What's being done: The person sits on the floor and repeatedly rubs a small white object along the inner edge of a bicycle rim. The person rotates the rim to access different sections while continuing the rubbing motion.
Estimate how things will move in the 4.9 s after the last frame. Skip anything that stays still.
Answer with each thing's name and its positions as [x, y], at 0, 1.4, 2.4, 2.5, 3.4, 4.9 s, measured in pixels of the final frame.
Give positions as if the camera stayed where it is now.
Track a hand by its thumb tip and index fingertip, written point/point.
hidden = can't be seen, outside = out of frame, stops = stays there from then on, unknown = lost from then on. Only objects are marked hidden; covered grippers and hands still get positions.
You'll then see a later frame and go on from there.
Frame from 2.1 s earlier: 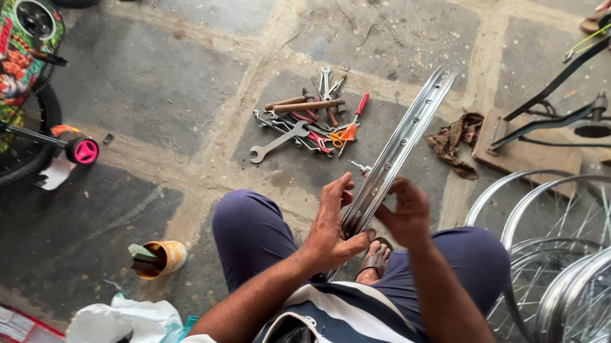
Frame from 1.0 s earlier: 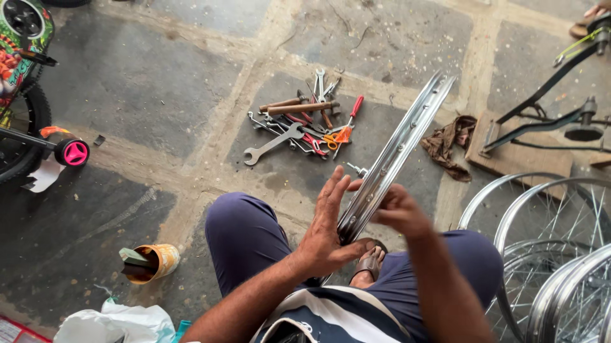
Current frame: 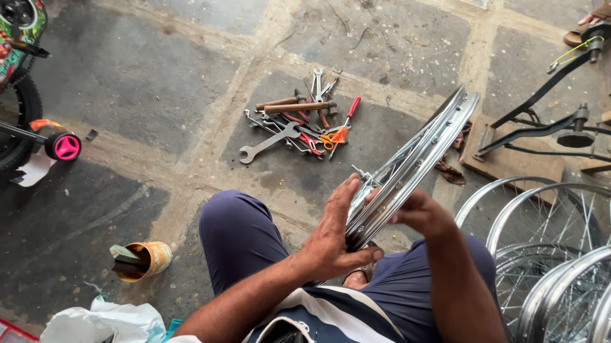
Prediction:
chrome spoked bicycle wheel rim: [401, 181] [382, 175] [385, 179] [386, 180] [379, 183] [383, 186]
left hand: [377, 257]/[351, 183] [379, 228]/[358, 156] [373, 239]/[357, 169] [373, 238]/[354, 169] [313, 308]/[305, 258] [323, 254]/[329, 233]
right hand: [389, 219]/[374, 196] [379, 213]/[384, 199] [380, 201]/[382, 188] [373, 188]/[374, 173] [375, 214]/[377, 209] [353, 199]/[351, 191]

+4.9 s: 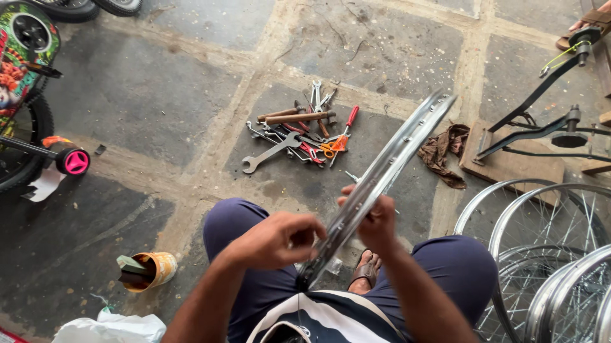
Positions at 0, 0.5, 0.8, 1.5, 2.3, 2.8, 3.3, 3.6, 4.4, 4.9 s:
chrome spoked bicycle wheel rim: [374, 187] [378, 181] [383, 184] [384, 178] [374, 177] [378, 174] [376, 174] [378, 167] [375, 174] [379, 166]
left hand: [316, 254]/[322, 234] [379, 236]/[358, 166] [385, 244]/[371, 170] [383, 240]/[368, 168] [376, 238]/[358, 166] [377, 237]/[362, 165] [373, 236]/[356, 165] [376, 234]/[357, 163] [374, 236]/[357, 168] [375, 232]/[357, 163]
right hand: [346, 202]/[344, 193] [362, 202]/[374, 201] [389, 204]/[388, 192] [355, 199]/[359, 185] [377, 209]/[378, 195] [359, 203]/[364, 185] [370, 203]/[364, 188] [359, 191]/[372, 186] [361, 203]/[367, 184] [359, 202]/[356, 191]

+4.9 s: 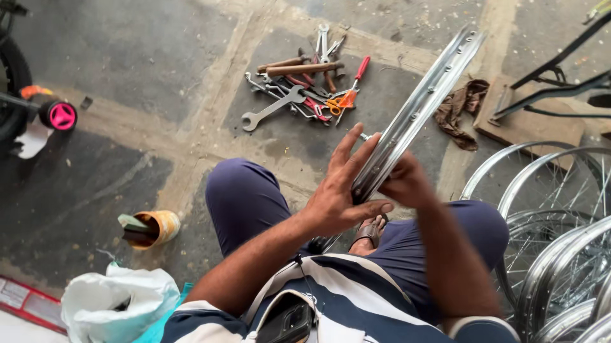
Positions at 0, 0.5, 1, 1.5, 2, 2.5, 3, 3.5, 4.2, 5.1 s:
chrome spoked bicycle wheel rim: [395, 141] [389, 138] [383, 150] [391, 140] [396, 137] [397, 147] [401, 153] [406, 159] stops
small silvery-white spoke key: hidden hidden hidden hidden hidden [405, 174] [411, 181] [419, 189] [424, 192] [410, 188]
left hand: [388, 213]/[373, 138] [393, 192]/[368, 112] [365, 207]/[360, 134] [379, 217]/[349, 133] [382, 222]/[350, 133] [382, 203]/[373, 123] [384, 160]/[400, 168] [385, 169]/[402, 164] [393, 172]/[408, 179] [379, 166]/[396, 170]
right hand: [370, 179]/[367, 166] [386, 184]/[393, 156] [384, 185]/[384, 171] [363, 170]/[383, 177] [371, 164]/[377, 157] [378, 167]/[396, 164] [391, 183]/[392, 156] [394, 197]/[394, 163] [405, 197]/[406, 164] [392, 170]/[408, 180]

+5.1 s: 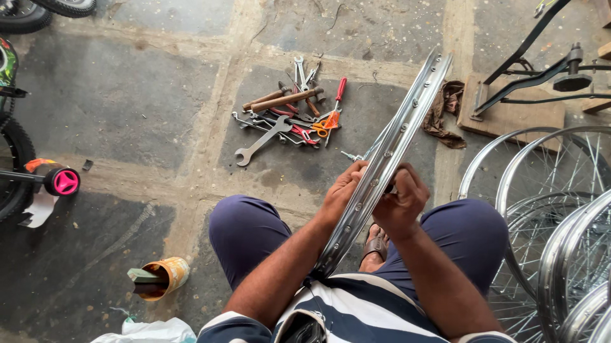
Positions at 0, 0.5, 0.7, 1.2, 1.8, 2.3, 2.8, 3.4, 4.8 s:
chrome spoked bicycle wheel rim: [384, 164] [387, 160] [384, 158] [385, 156] [377, 155] [378, 160] [377, 155] [375, 164] [366, 165]
left hand: [359, 172]/[376, 173] [369, 173]/[386, 181] [360, 171]/[375, 180] [366, 168]/[385, 165] [363, 164]/[380, 173] [351, 173]/[369, 183] [359, 169]/[378, 170] [396, 173]/[379, 108] [375, 210]/[333, 149]
right hand: [369, 174]/[385, 181] [378, 196]/[370, 165] [371, 174]/[379, 168] [375, 189]/[369, 164] [370, 198]/[364, 175] [353, 174]/[370, 170] [363, 190]/[359, 168] [381, 186]/[386, 188] [359, 180]/[347, 158]

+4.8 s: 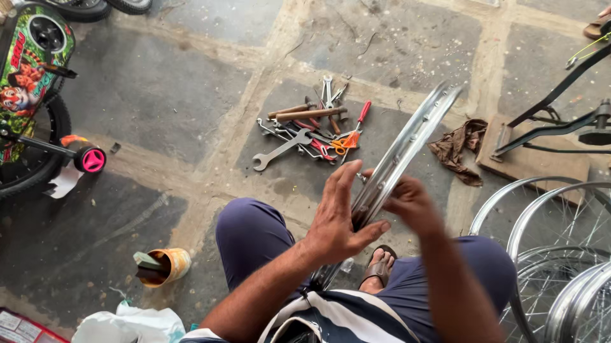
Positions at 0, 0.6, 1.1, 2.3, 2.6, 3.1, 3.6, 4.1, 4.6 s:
chrome spoked bicycle wheel rim: [384, 183] [388, 156] [399, 161] [381, 173] [381, 176] [385, 166] [385, 168] [392, 169] [393, 169]
left hand: [386, 228]/[354, 163] [385, 223]/[358, 153] [387, 229]/[371, 162] [373, 232]/[359, 165] [369, 234]/[359, 169] [372, 228]/[362, 162] [374, 233]/[363, 166] stops
right hand: [374, 197]/[366, 174] [402, 176]/[406, 159] [390, 172]/[384, 153] [373, 188]/[380, 171] [362, 195]/[359, 181] [383, 191]/[379, 170] [397, 195]/[399, 175] [367, 202]/[363, 180] [389, 203]/[378, 185]

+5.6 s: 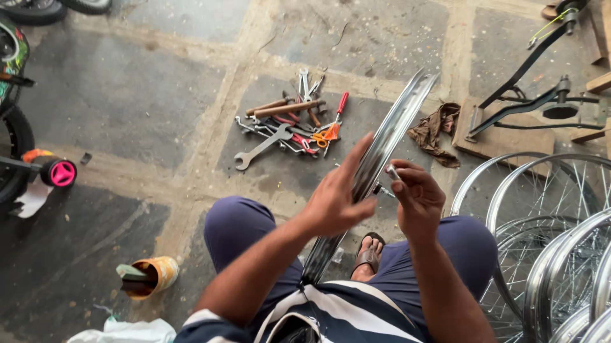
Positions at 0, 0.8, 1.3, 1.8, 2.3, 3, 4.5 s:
chrome spoked bicycle wheel rim: [367, 177] [372, 172] [373, 169] [369, 165] [375, 169] stops
left hand: [369, 203]/[363, 134] [354, 187]/[369, 188] [363, 198]/[368, 184] [355, 193]/[365, 184] [359, 223]/[350, 156] [355, 220]/[354, 145] [358, 221]/[353, 141]
right hand: [397, 187]/[401, 174] [367, 194]/[376, 184] [368, 204]/[366, 187] [358, 201]/[358, 181] [373, 191]/[361, 180] [370, 189]/[360, 177] [368, 192]/[372, 179]

